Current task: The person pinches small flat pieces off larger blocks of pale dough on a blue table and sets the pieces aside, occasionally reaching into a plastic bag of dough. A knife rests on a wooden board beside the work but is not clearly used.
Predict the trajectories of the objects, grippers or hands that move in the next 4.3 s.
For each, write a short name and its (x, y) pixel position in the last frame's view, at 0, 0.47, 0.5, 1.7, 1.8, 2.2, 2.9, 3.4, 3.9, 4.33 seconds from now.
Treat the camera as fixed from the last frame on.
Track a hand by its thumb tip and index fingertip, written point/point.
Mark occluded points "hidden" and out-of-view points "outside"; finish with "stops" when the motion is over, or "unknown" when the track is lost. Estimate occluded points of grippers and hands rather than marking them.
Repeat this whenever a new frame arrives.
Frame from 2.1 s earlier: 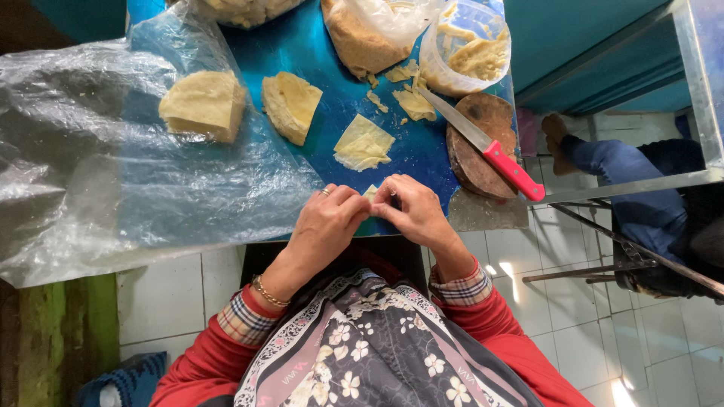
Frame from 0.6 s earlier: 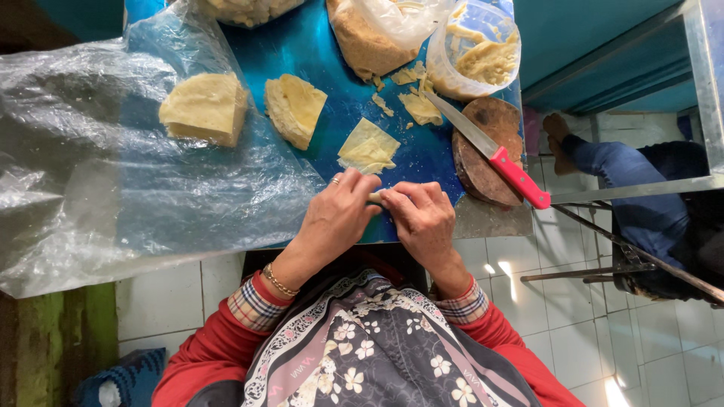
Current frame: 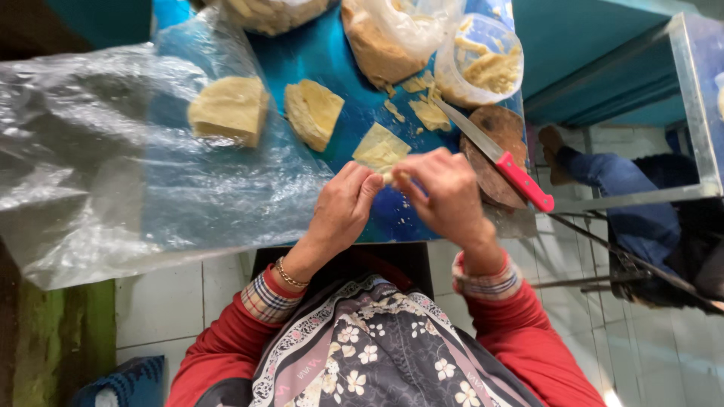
ragged thin dough wrapper: (376, 158) (376, 158) (376, 158) (386, 177) stops
small pale spoon: hidden hidden hidden hidden hidden hidden hidden hidden (425, 1) (398, 135)
left hand: (381, 177)/(375, 183) (360, 186)/(369, 165) (359, 189)/(369, 167) (364, 191)/(365, 181) (364, 191)/(365, 180) (365, 191)/(367, 179) (365, 194)/(368, 174) (373, 198)/(373, 186) (369, 192)/(370, 180) (358, 177)/(365, 159)
right hand: (397, 179)/(402, 171) (350, 6)/(352, 1) (350, 6)/(352, 1) (480, 104)/(482, 83) (476, 104)/(475, 92) (483, 104)/(489, 97) (435, 156)/(415, 148) (410, 24)/(411, 17) outside/(450, 3) (427, 129)/(424, 131)

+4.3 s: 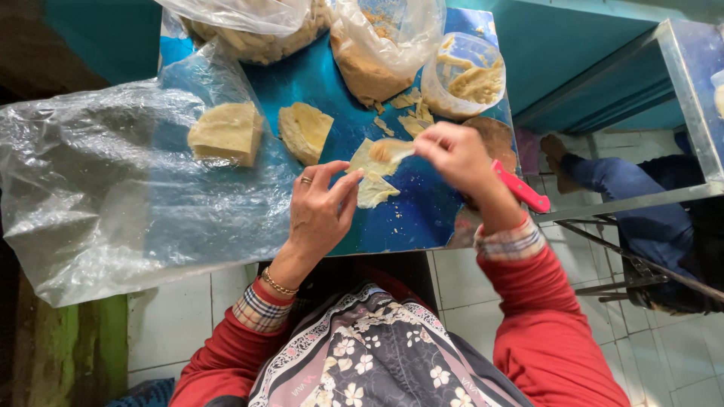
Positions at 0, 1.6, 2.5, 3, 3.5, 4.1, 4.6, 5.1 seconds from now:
left hand: (354, 191)/(360, 174) (366, 216)/(368, 194) (363, 200)/(360, 196) (363, 202)/(359, 192) (366, 208)/(364, 209) (368, 206)/(364, 207) (369, 212)/(364, 208) (372, 206)/(366, 206)
right hand: (420, 143)/(418, 144) (414, 41)/(411, 32) (381, 204)/(380, 192) (373, 202)/(371, 193) (375, 209)/(379, 205) (373, 209)/(378, 202) (376, 209)/(377, 205) (381, 220)/(382, 214)

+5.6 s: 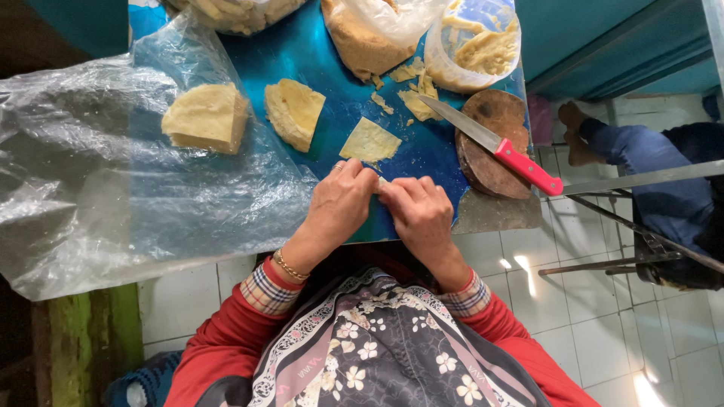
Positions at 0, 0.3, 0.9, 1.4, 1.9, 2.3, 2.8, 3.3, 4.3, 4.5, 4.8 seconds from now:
ragged thin dough wrapper: (381, 183) (386, 181) (383, 33) hidden hidden hidden hidden hidden hidden hidden hidden
left hand: (371, 186)/(369, 185) (373, 182)/(375, 178) (384, 175)/(377, 149) (393, 192)/(386, 161) (393, 195)/(385, 164) (389, 197)/(383, 166) (388, 197)/(382, 165) (378, 186)/(374, 169) (379, 185)/(376, 171) (377, 183)/(373, 169) (374, 181)/(370, 164)
right hand: (385, 197)/(385, 188) (388, 184)/(388, 174) (407, 46)/(396, 38) outside (420, 15)/(412, 16) outside outside outside outside outside outside

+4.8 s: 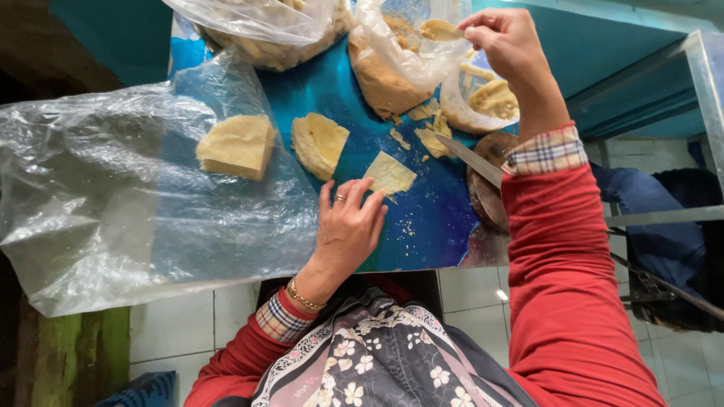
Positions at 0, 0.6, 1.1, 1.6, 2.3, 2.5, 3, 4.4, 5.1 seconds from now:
small pale spoon: (446, 31) (395, 174) (398, 174) (410, 124) (430, 46) stops
left hand: (383, 210)/(381, 193) (379, 199)/(383, 175) (365, 191)/(361, 169) (361, 175)/(357, 170) (365, 165)/(360, 165) (375, 166)/(368, 163) (373, 177)/(373, 177) (372, 187)/(371, 190) (370, 188)/(380, 173)
right hand: (466, 33)/(456, 31) (419, 177)/(406, 162) (421, 175)/(408, 159) (420, 34)/(416, 35) (399, 171)/(408, 164) (394, 172)/(401, 158) (385, 183)/(386, 171) (384, 199)/(387, 191) (389, 180)/(389, 172)

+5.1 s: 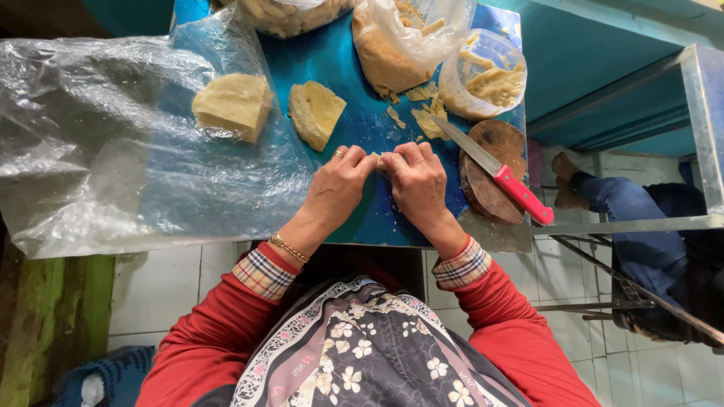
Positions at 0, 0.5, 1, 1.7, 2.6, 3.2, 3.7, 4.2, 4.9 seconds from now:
square thin dough wrapper: (378, 159) (377, 141) hidden hidden hidden hidden hidden hidden hidden
torn thin dough wrapper: hidden hidden hidden (373, 123) (382, 177) (381, 179) stops
left hand: (364, 171)/(374, 157) (347, 155)/(359, 136) (351, 161)/(364, 150) (334, 143)/(335, 119) (354, 184)/(357, 173) (365, 196)/(370, 190) (360, 206)/(373, 190) (363, 204)/(372, 187) (366, 195)/(370, 184)
right hand: (384, 165)/(383, 156) (377, 158)/(381, 127) outside (383, 105)/(377, 104) (475, 118)/(485, 97) (431, 160)/(414, 149) (404, 176)/(376, 167) (426, 110)/(427, 100) (406, 112)/(409, 109)

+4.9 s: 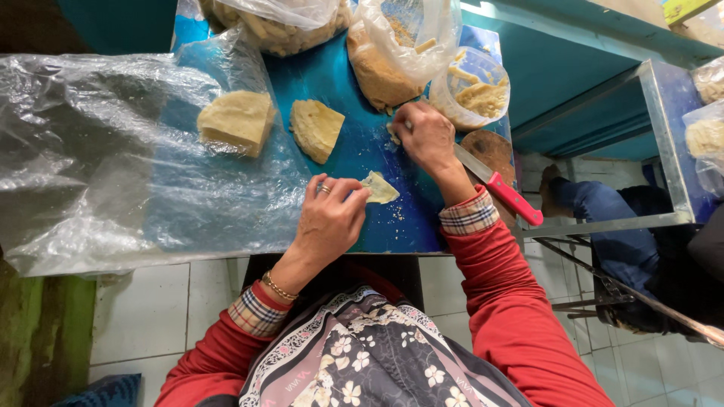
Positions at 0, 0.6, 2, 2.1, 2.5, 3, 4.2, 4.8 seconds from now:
small crumpled dough scrap: hidden hidden (405, 134) (401, 148) (394, 168) (396, 197) (390, 200) (390, 160)
left hand: (362, 204)/(366, 194) (357, 196)/(361, 190) (383, 150)/(381, 125) (394, 157)/(399, 149) (388, 173)/(391, 170) (393, 202)/(392, 198) (381, 202)/(382, 197) (392, 169)/(388, 168)
right hand: (395, 124)/(398, 121) (413, 121)/(419, 118) (418, 135)/(413, 115) (414, 155)/(413, 131) (401, 181)/(409, 169) (404, 194)/(403, 190) (420, 179)/(418, 171) (400, 160)/(391, 149)

